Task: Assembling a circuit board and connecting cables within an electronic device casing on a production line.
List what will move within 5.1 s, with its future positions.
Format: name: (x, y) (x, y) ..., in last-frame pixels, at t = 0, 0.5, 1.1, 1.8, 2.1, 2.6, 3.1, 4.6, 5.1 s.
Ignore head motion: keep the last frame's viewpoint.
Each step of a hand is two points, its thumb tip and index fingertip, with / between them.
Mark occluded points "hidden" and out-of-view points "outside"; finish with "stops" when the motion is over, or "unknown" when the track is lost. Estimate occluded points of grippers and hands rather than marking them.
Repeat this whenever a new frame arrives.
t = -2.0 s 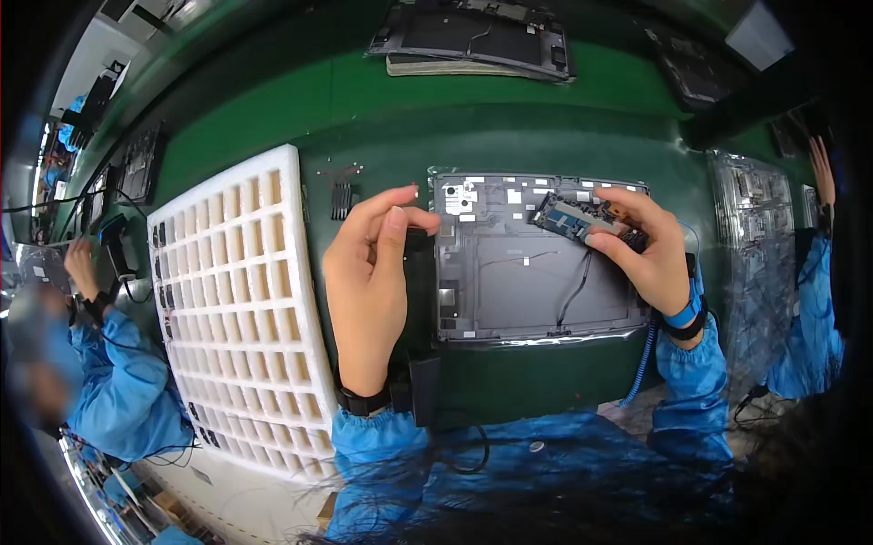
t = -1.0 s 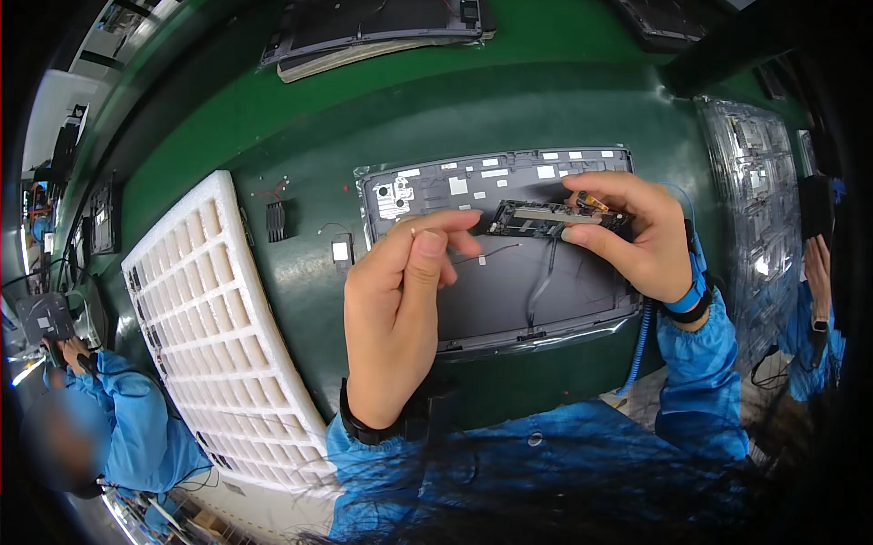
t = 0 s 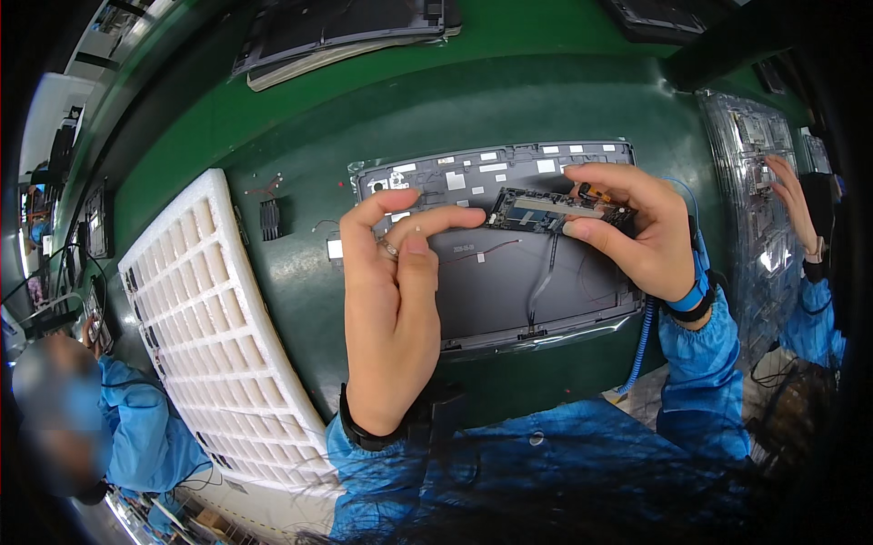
blue circuit board: (561, 214) (562, 214) (565, 213) (565, 216) (564, 221) (566, 224) (568, 217) (570, 224) (575, 228)
left hand: (416, 228)/(413, 200) (426, 228)/(422, 213) (466, 252)/(470, 228) (463, 249)/(468, 216) (471, 242)/(468, 214) (477, 242)/(469, 221) (475, 242)/(469, 216) (484, 244)/(477, 228) (485, 250)/(481, 240)
right hand: (575, 228)/(568, 172) (578, 229)/(570, 173) (578, 231)/(571, 173) (579, 230)/(574, 176) (579, 236)/(573, 181) (581, 239)/(574, 182) (587, 230)/(582, 168) (586, 236)/(581, 181) (595, 244)/(590, 182)

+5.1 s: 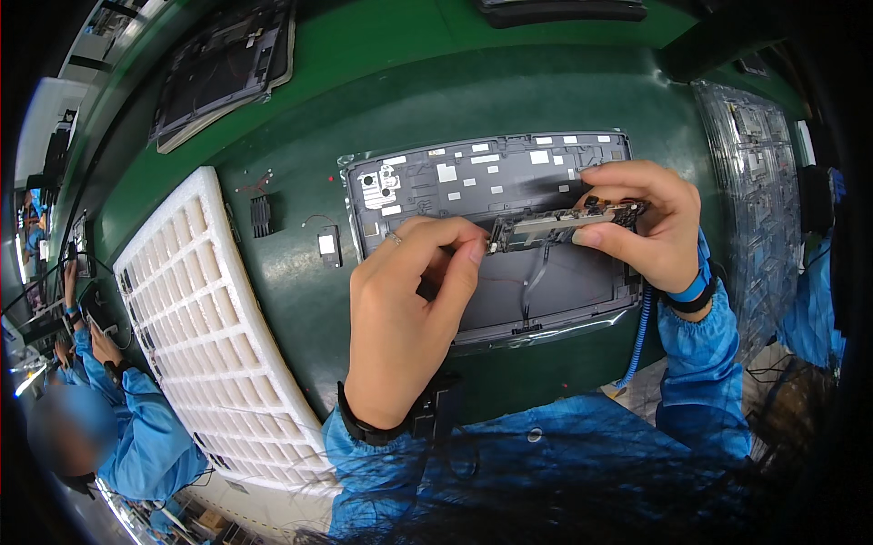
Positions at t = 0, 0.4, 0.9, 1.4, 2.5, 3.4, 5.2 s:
blue circuit board: (563, 225) (566, 220) (566, 222) (565, 219) (563, 223) (573, 226) (598, 158)
small black speaker with wire: (428, 289) (433, 288) (434, 286) (435, 287) hidden hidden (475, 177)
thin speaker wire with white plug: (501, 279) (501, 279) (501, 279) hidden hidden hidden (495, 233)
left hand: (471, 249)/(468, 238) (474, 247)/(468, 235) (477, 251)/(473, 234) (471, 248)/(472, 235) (471, 252)/(469, 236) (491, 263)/(491, 263) (476, 240)/(467, 228)
right hand: (584, 240)/(578, 177) (585, 231)/(581, 170) (584, 234)/(580, 179) (583, 229)/(580, 176) (581, 235)/(579, 184) (590, 232)/(592, 168) (622, 166)/(630, 123)

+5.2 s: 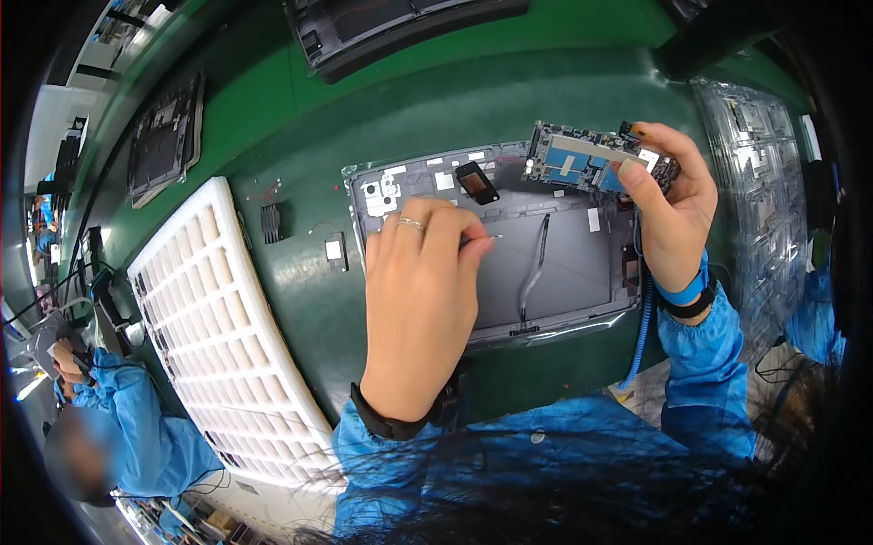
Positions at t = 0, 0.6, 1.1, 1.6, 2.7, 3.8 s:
blue circuit board: (596, 161) (571, 203) (568, 209) (568, 209) (565, 218) (568, 223)
small black speaker with wire: (476, 183) (463, 210) stops
thin speaker wire with white plug: (494, 237) (499, 235) (503, 240) (503, 241) (505, 250) (512, 256)
left hand: (477, 244)/(468, 232) (484, 245)/(484, 230) (486, 256)/(484, 244) (482, 260)/(480, 242) (488, 261)/(485, 252) (495, 268)/(489, 262)
right hand: (619, 168)/(628, 124) (595, 203)/(602, 143) (593, 205)/(597, 138) (593, 206)/(600, 139) (592, 215)/(595, 154) (589, 219)/(592, 155)

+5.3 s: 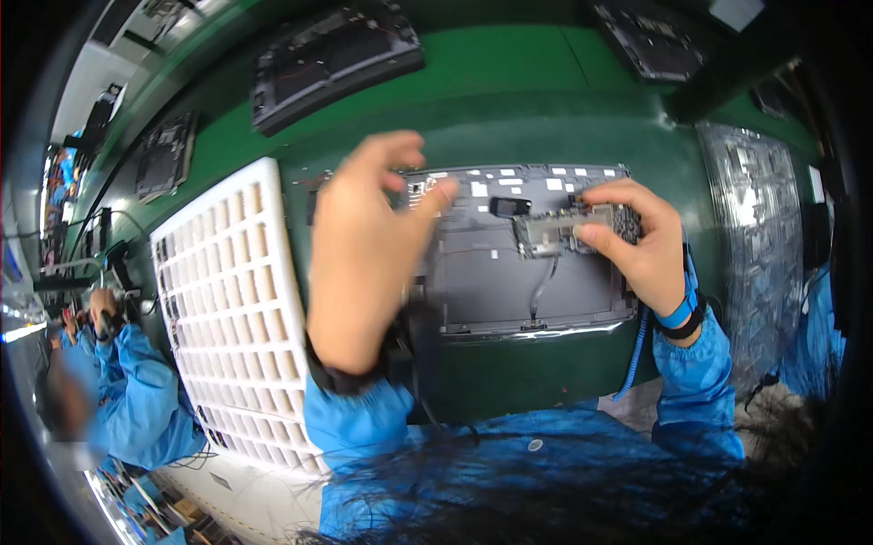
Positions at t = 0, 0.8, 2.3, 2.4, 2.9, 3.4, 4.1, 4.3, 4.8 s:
gray tablet casing: (518, 262) (487, 127) (423, 46) stops
blue circuit board: (573, 229) (521, 104) (441, 29) stops
gray tablet casing: (334, 63) (343, 36) (540, 249) stops
blue circuit board: (331, 30) (331, 30) (331, 30) (331, 30) (560, 200) (548, 198) (572, 226) stops
left hand: (440, 181)/(406, 140) (268, 80)/(261, 87) (371, 207)/(389, 195) (389, 206)/(407, 193) (448, 221)/(461, 206) (485, 244)/(493, 236) (493, 260)/(492, 244) stops
right hand: (585, 232)/(589, 192) (557, 177)/(551, 127) (665, 301)/(673, 247) (671, 326)/(684, 282) (605, 197)/(606, 170) (594, 185)/(588, 171) (608, 233)/(610, 193) stops

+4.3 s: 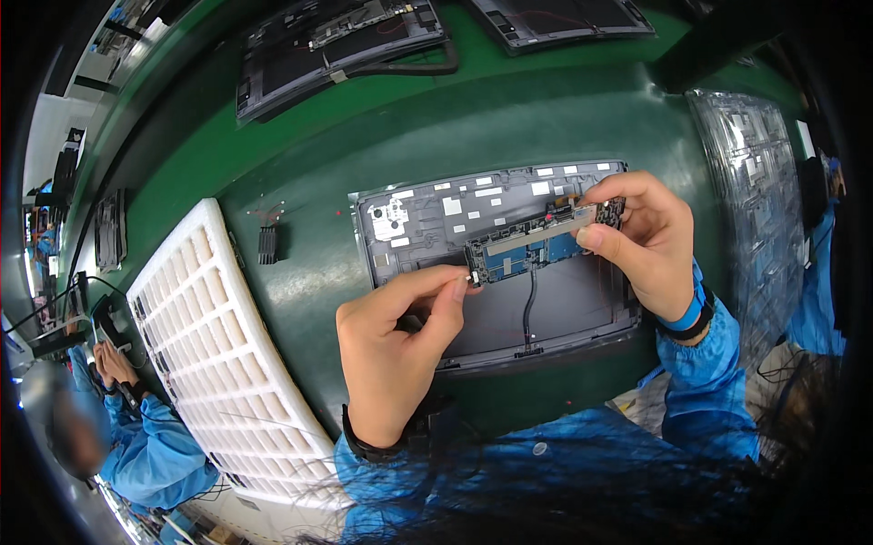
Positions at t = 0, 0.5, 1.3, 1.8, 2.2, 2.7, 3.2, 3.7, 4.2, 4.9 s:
blue circuit board: (542, 245) (531, 243) (545, 244) (544, 247) (560, 223) (564, 219) (557, 235) (560, 233) (563, 234) (563, 240)
thin speaker wire with white plug: (494, 335) (494, 335) (494, 335) (494, 335) (494, 335) (539, 321) (506, 279) stops
left hand: (456, 287)/(453, 270) (454, 284)/(454, 268) (482, 294)/(482, 290) (486, 290)/(482, 302) (481, 279)/(470, 244) (521, 326)/(522, 315) (493, 294)/(484, 281) (493, 289)/(488, 271) stops
right hand: (585, 239)/(586, 191) (587, 242)/(590, 198) (598, 223)/(593, 179) (596, 231)/(594, 193) (602, 214)/(602, 176) (604, 210)/(602, 171) (610, 207)/(607, 169) (614, 207)/(611, 169) (615, 209)/(611, 168) (617, 214)/(616, 173)

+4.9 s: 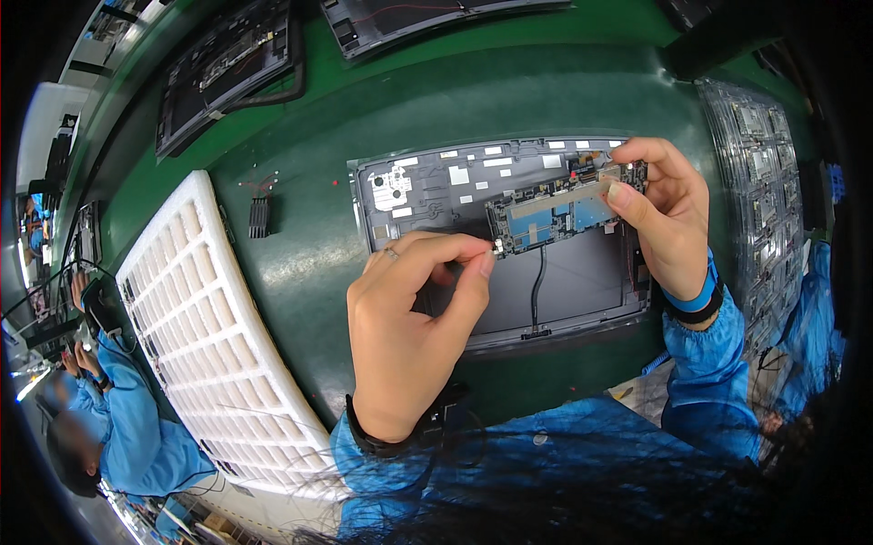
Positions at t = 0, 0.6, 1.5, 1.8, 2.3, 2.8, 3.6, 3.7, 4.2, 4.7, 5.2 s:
gray tablet casing: (503, 258) (503, 258) (503, 258) (503, 258) (503, 258) (503, 258) (507, 252) (514, 247) (498, 156) (447, 33) outside
blue circuit board: (563, 210) (561, 215) (561, 213) (561, 212) (562, 216) (560, 222) (528, 247) (543, 242) (525, 138) (464, 15) outside
gray tablet casing with circuit board: (434, 16) (434, 16) (434, 16) (434, 16) (434, 16) (434, 16) (327, 15) (337, 8) outside outside (450, 150)
left hand: (478, 265)/(471, 252) (471, 267)/(467, 254) (474, 259)/(465, 252) (474, 259)/(470, 249) (481, 261)/(470, 253) (481, 264)/(473, 262) (290, 81)/(220, 70) (307, 79)/(234, 56) (250, 38)/(252, 43) (162, 107)/(176, 77) (327, 238)/(306, 190)
right hand: (610, 192)/(608, 151) (604, 198)/(607, 157) (604, 198)/(608, 160) (604, 194)/(607, 157) (606, 194)/(607, 160) (603, 205)/(605, 170) (554, 341)/(530, 224) (555, 336)/(538, 223) (552, 241)/(542, 156) (501, 125)/(496, 44) (572, 2)/outside

